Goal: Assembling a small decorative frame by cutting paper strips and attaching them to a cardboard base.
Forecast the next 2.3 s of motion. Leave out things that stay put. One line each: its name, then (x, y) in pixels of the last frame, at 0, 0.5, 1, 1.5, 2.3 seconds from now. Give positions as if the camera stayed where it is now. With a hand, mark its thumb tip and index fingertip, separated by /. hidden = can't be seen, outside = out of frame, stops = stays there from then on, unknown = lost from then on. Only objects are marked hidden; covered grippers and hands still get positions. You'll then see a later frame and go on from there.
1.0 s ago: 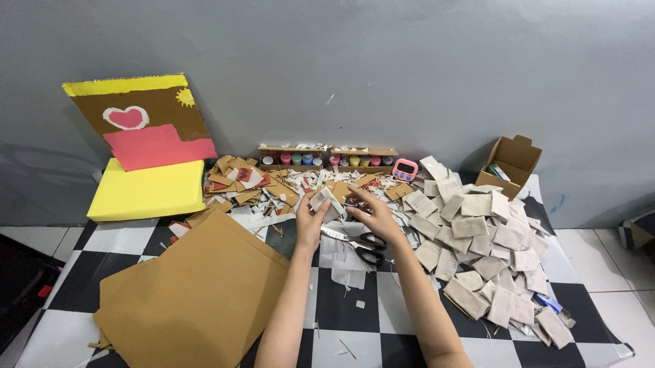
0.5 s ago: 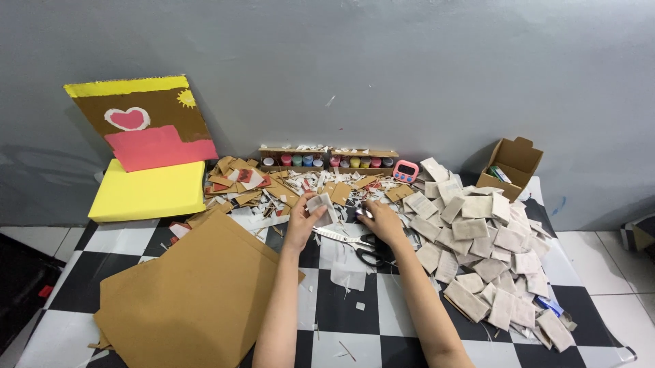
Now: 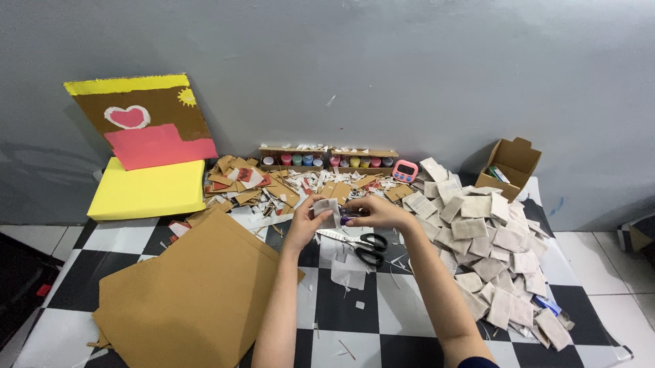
small purple stapler: (350, 216) (349, 214) (350, 213) (349, 214) (367, 212)
left hand: (333, 215)/(327, 201) (338, 216)/(332, 202) (340, 214)/(335, 203) (334, 209)/(334, 204) (318, 204)/(317, 194)
right hand: (345, 225)/(340, 215) (344, 224)/(341, 217) (346, 222)/(345, 218) (346, 222)/(346, 218) (358, 221)/(360, 207)

